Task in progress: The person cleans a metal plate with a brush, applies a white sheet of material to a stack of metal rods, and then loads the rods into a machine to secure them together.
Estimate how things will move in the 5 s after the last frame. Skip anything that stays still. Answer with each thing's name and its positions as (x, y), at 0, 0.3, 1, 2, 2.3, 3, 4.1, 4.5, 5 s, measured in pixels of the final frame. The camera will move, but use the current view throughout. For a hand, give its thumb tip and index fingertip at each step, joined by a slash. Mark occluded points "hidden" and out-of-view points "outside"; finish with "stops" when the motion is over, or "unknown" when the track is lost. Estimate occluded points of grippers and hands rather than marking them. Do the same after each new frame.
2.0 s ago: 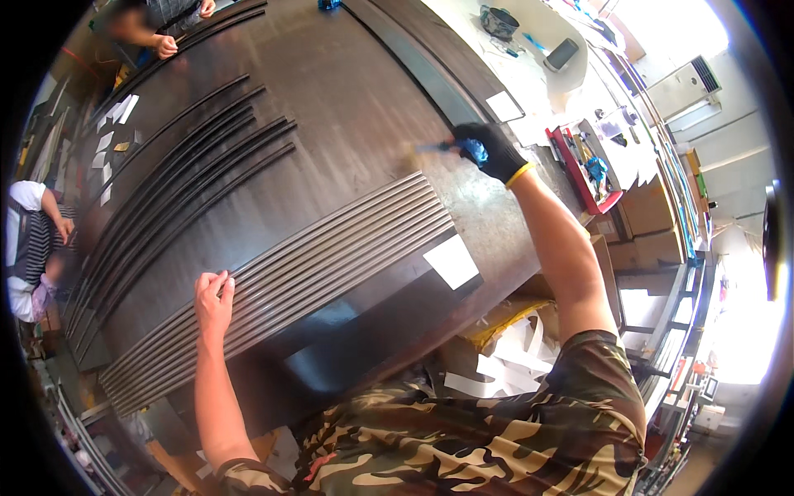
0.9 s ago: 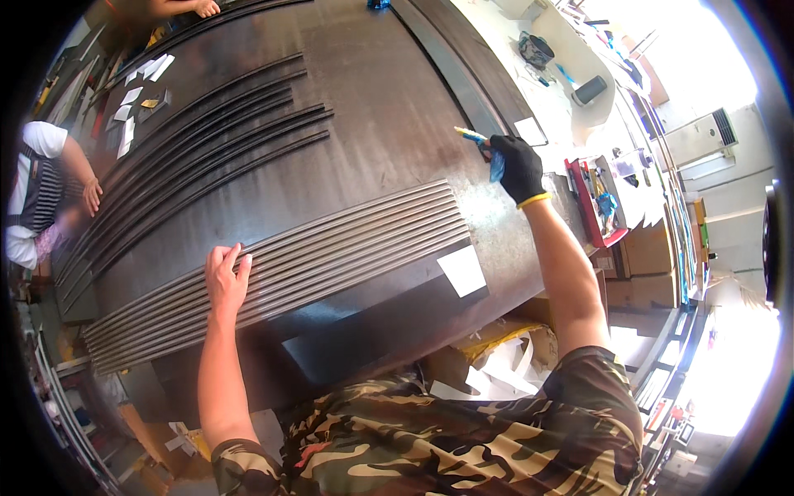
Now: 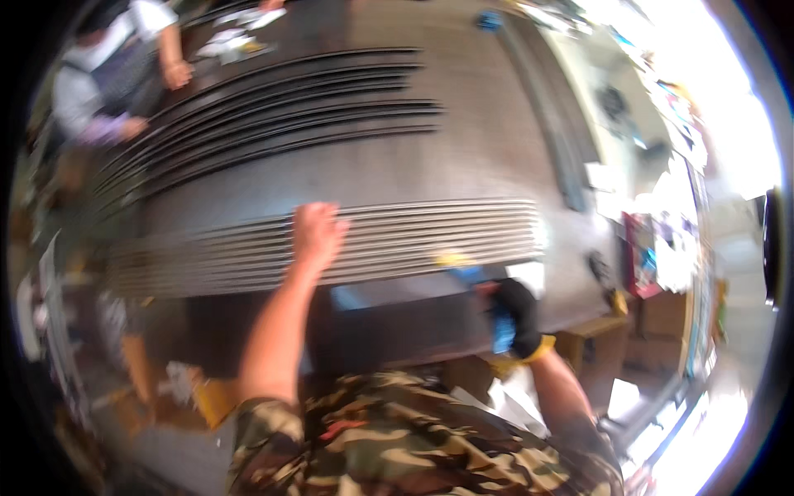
blue-handled brush: (479, 283) (468, 254) (190, 330) (218, 222) (219, 234) (197, 338) (230, 194) (213, 245) (256, 279)
left hand: (344, 222)/(336, 206) (301, 225)/(289, 198) (172, 246)/(161, 228) stops
right hand: (497, 295)/(494, 284) (473, 266)/(472, 256) (191, 319)/(190, 316) (225, 237)/(232, 247) (227, 240)/(230, 250) (196, 325)/(197, 320) (235, 198)/(243, 205) (233, 235)/(238, 244) (264, 276)/(271, 281)

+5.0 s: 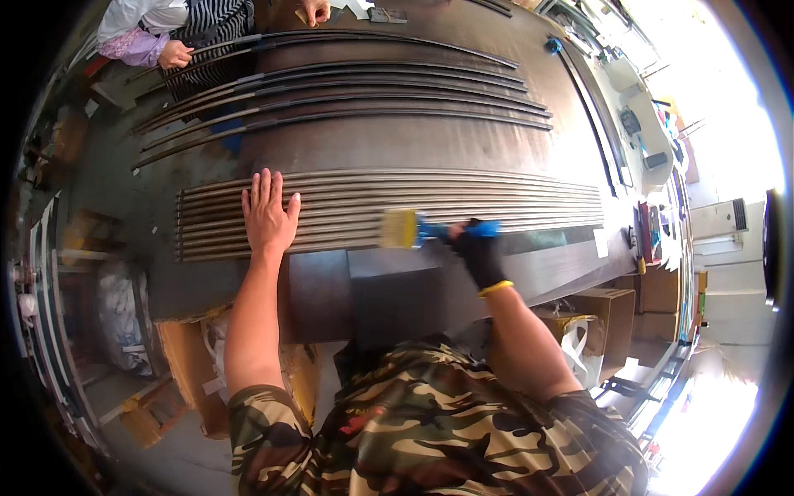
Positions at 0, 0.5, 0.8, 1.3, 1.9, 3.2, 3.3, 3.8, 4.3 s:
blue-handled brush: (437, 231) (392, 260) (457, 153) (483, 155) (504, 205) (685, 179) (680, 163) (644, 120) (639, 126)
left hand: (294, 196)/(275, 174) (295, 195)/(276, 174) (295, 196)/(276, 172) (292, 198)/(274, 174) (280, 199)/(266, 176) (621, 237)/(625, 227) (625, 235)/(627, 225) (610, 230)/(611, 217) (611, 233)/(612, 218)
right hand: (453, 226)/(454, 232) (404, 257)/(393, 254) (454, 165)/(455, 163) (479, 165)/(478, 164) (507, 214)/(504, 212) (681, 187)/(684, 181) (676, 169)/(679, 163) (640, 124)/(642, 118) (630, 145)/(629, 138)

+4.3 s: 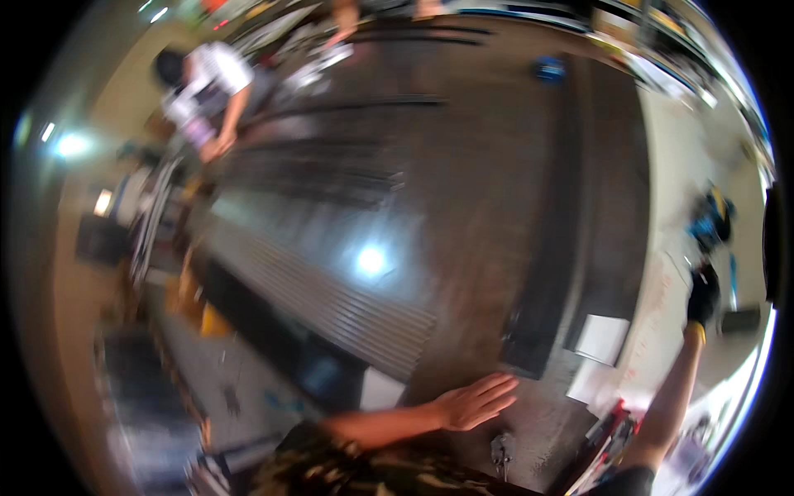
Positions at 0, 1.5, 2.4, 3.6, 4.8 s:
long black sheet with white backing: (292, 347) (252, 343) (245, 342) (226, 359) (215, 371)
white paper label: (381, 391) (368, 401) (375, 400) (305, 418) (301, 415)
left hand: (492, 414)/(510, 395) (284, 372)/(287, 345) (268, 362)/(271, 359) (344, 380)/(359, 377) (309, 399)/(328, 401)
right hand: (694, 271)/(699, 256) (414, 411)/(431, 415) (413, 416)/(415, 421) (331, 417)/(336, 424) (308, 407)/(312, 414)

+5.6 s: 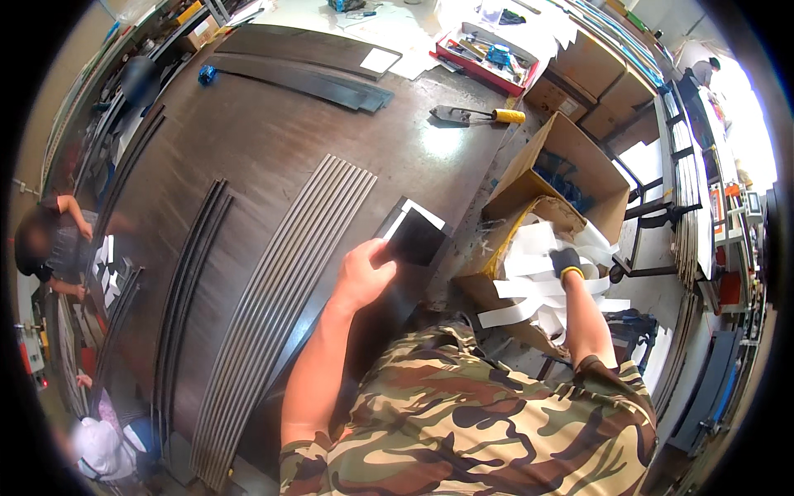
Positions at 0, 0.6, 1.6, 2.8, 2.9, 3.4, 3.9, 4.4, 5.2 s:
long black sheet with white backing: (341, 357) (292, 408) (202, 313) (230, 285) (230, 286) (224, 296) (233, 291) (231, 291) (219, 276)
left hand: (390, 260)/(388, 243) (302, 331)/(273, 301) (204, 449)/(199, 440) (172, 423)/(168, 419) (172, 423)/(168, 419) (184, 414)/(181, 411) (209, 408)/(206, 410) (213, 404)/(210, 409) (210, 432)/(209, 440)
right hand: (547, 258)/(553, 257) (329, 247)/(276, 241) (305, 118)/(299, 99) (356, 153)/(354, 148) (358, 152)/(357, 149) (364, 135)/(376, 137) (369, 129)/(379, 127) (374, 123)/(382, 126) (388, 107)/(394, 102)

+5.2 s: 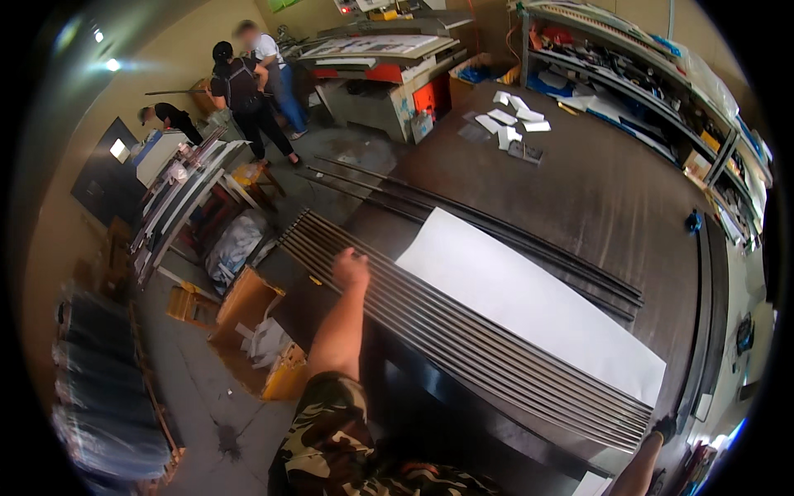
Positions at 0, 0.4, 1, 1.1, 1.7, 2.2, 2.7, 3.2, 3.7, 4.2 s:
left hand: (365, 259)/(352, 252) (463, 389)/(466, 376) (439, 433)/(454, 434) (450, 450)/(462, 449) (465, 474)/(464, 467) (446, 487)/(424, 461) outside/(476, 494) outside/(489, 492) outside/(481, 495) outside
right hand: (665, 415)/(667, 417) (535, 402)/(523, 404) (468, 468)/(443, 452) (473, 493)/(451, 471) outside outside outside outside outside outside

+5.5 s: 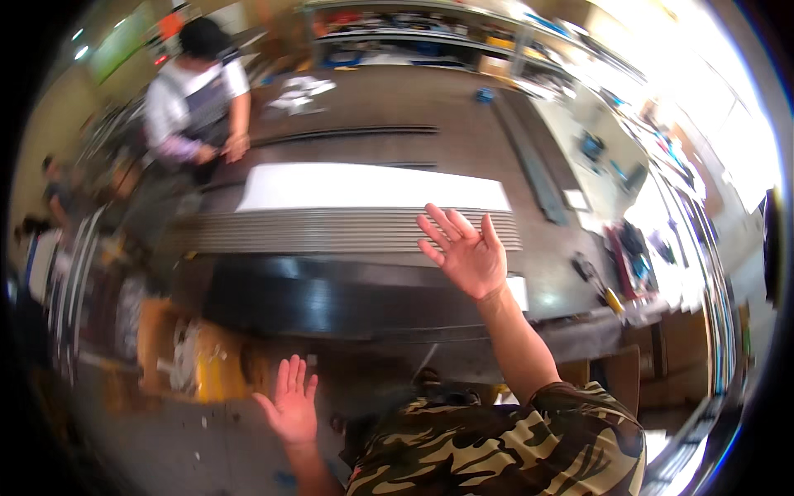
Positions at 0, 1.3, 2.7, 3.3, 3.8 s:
left hand: (252, 396)/(284, 362) (157, 487)/(162, 489) (97, 280)/(99, 279) (123, 190)/(125, 192) (149, 153)/(150, 157)
right hand: (490, 215)/(453, 211) (114, 413)/(121, 420) (105, 252)/(105, 259) (140, 158)/(140, 164) (188, 89)/(194, 86)

